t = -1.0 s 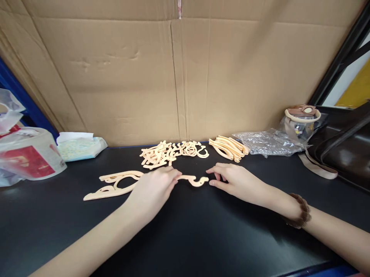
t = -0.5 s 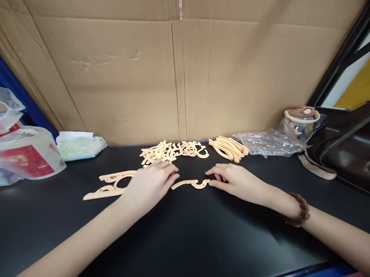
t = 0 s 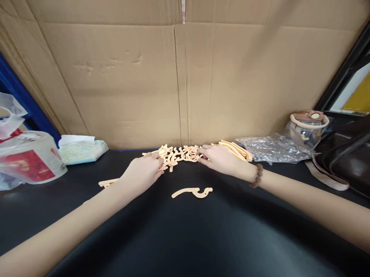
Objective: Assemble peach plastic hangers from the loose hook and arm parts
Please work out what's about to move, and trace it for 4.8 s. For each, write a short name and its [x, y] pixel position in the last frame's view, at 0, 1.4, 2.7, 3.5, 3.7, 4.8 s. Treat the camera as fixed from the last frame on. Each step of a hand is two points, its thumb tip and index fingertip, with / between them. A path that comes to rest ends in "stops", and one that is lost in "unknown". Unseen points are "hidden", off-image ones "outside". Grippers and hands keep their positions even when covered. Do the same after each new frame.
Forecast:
small peach hanger clip piece: hidden hidden [186, 182] [193, 192] stops
peach plastic hanger hook: hidden [208, 158] hidden [207, 195] [207, 205] [205, 207]
left hand: [160, 168]/[158, 171] [173, 155]/[171, 163] [180, 168]/[178, 160] [194, 198]/[206, 192] [195, 202]/[210, 191] [190, 182]/[195, 183]
right hand: [199, 158]/[200, 160] [206, 154]/[209, 157] [207, 181]/[210, 185] [237, 157]/[238, 153] [239, 154]/[239, 152] [225, 158]/[226, 169]

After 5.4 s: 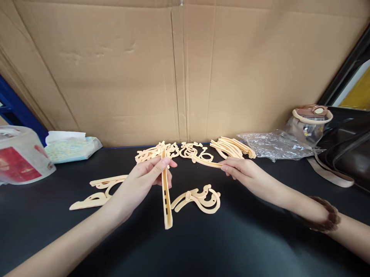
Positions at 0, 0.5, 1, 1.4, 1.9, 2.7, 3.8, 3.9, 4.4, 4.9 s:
peach plastic hanger hook: [205, 207] [205, 207] [205, 207] [205, 207] [203, 205] [211, 179] [219, 176] [218, 177] [217, 185] [216, 192]
long peach hanger arm: [166, 191] [171, 180] [171, 184] [174, 178] [170, 181] [166, 191] [174, 200] [175, 203] [173, 208] [173, 210]
long peach hanger arm: [213, 165] [210, 173] [209, 176] [207, 178] stops
left hand: [171, 156]/[175, 169] [179, 180]/[181, 171] [176, 182]/[180, 182] [176, 174]/[180, 178] [187, 189]/[177, 189] [190, 194]/[184, 186] [193, 202]/[176, 209] [198, 210]/[177, 215] [205, 220]/[181, 224] [207, 226]/[184, 230]
right hand: [222, 165]/[224, 177] [220, 171]/[217, 176] [219, 180]/[215, 177] [214, 217]/[212, 201] [213, 208]/[213, 209] [221, 174]/[212, 185] [214, 187]/[211, 185] [213, 189]/[211, 187] [212, 195]/[210, 199] [210, 202]/[211, 208]

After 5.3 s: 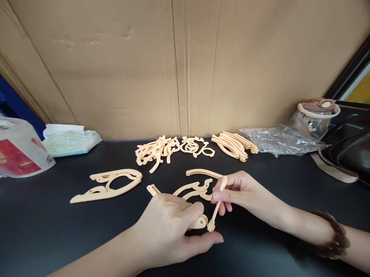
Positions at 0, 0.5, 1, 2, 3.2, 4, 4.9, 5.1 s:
peach plastic hanger hook: [219, 200] [219, 189] [215, 193] [205, 196] [174, 147] [183, 154] [189, 164] [188, 163]
long peach hanger arm: [177, 209] [176, 205] [177, 209] [174, 208] [164, 187] [158, 200] [158, 211] [157, 213]
long peach hanger arm: [209, 173] [209, 173] [209, 173] [209, 173] [214, 167] [212, 177] [214, 184] [215, 184]
left hand: [216, 230]/[187, 232] [208, 218]/[186, 223] [212, 226]/[186, 231] [211, 228]/[195, 230] [183, 170]/[183, 163] [185, 168]/[194, 167] [189, 183]/[199, 184] [189, 183]/[198, 184]
right hand: [211, 198]/[214, 208] [212, 206]/[211, 206] [209, 206]/[211, 211] [202, 208]/[214, 217] [224, 169]/[221, 172] [218, 171]/[218, 177] [220, 175]/[223, 182] [221, 175]/[225, 182]

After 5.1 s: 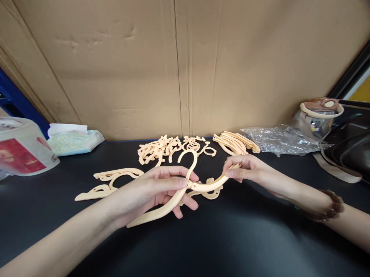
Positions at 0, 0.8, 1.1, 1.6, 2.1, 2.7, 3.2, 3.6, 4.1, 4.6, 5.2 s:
left hand: [192, 182]/[201, 183] [196, 184]/[200, 185] [194, 177]/[201, 174] [193, 181]/[205, 181] [192, 179]/[202, 177] [194, 181]/[204, 179] [195, 183]/[204, 180] [192, 175]/[201, 171] [192, 175]/[206, 172] [194, 179]/[207, 181] [195, 180]/[206, 184]
right hand: [223, 174]/[226, 181] [222, 173]/[229, 180] [223, 170]/[228, 178] [224, 170]/[227, 176] [224, 170]/[229, 177] [224, 172]/[229, 179] [224, 174]/[229, 180] [226, 167]/[230, 174] stops

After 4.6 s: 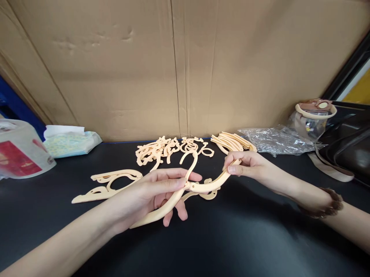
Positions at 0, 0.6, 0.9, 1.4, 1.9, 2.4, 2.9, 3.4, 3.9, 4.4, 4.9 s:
left hand: [191, 180]/[204, 182] [192, 181]/[203, 184] [194, 181]/[205, 187] [196, 185]/[204, 188] [191, 176]/[198, 176] [190, 176]/[199, 174] [195, 183]/[201, 182] [191, 177]/[198, 175] [194, 184]/[203, 179] [190, 178]/[202, 175] [195, 182]/[203, 188]
right hand: [224, 169]/[227, 175] [224, 168]/[228, 175] [222, 169]/[227, 176] [221, 176]/[227, 181] [220, 169]/[227, 176] [221, 171]/[226, 176] [218, 171]/[225, 178] [222, 167]/[226, 172] stops

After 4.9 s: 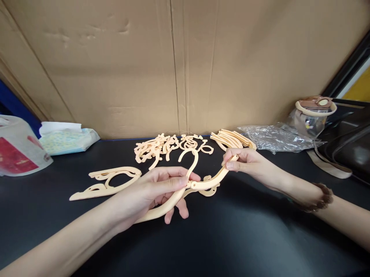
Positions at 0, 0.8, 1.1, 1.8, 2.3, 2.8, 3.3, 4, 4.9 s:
small peach hanger clip piece: [193, 183] [193, 183] [193, 183] [193, 183] [193, 183] [186, 184] [183, 183] [177, 175] [182, 191]
peach plastic hanger hook: [192, 160] [187, 154] [192, 131] [263, 136] [259, 131] [252, 136] [250, 136] [246, 139] [238, 146]
long peach hanger arm: [164, 209] [166, 196] [176, 169] [200, 185] [220, 162] [218, 168] [218, 169] [216, 172] [211, 183]
long peach hanger arm: [217, 178] [211, 175] [222, 152] [267, 178] [281, 177] [278, 179] [277, 179] [275, 183] [271, 186]
left hand: [194, 178]/[202, 184] [192, 176]/[193, 168] [185, 168]/[190, 158] [199, 190]/[201, 189] [183, 182]/[184, 165] [188, 182]/[184, 188] [185, 182]/[182, 186] [180, 174]/[182, 179] [198, 190]/[179, 201]
right hand: [222, 165]/[226, 169] [215, 165]/[221, 172] [228, 146]/[237, 160] [215, 195]/[197, 177] [220, 165]/[220, 163] [215, 172]/[221, 172] [215, 173]/[219, 172] [214, 176]/[217, 176] [211, 188]/[214, 188]

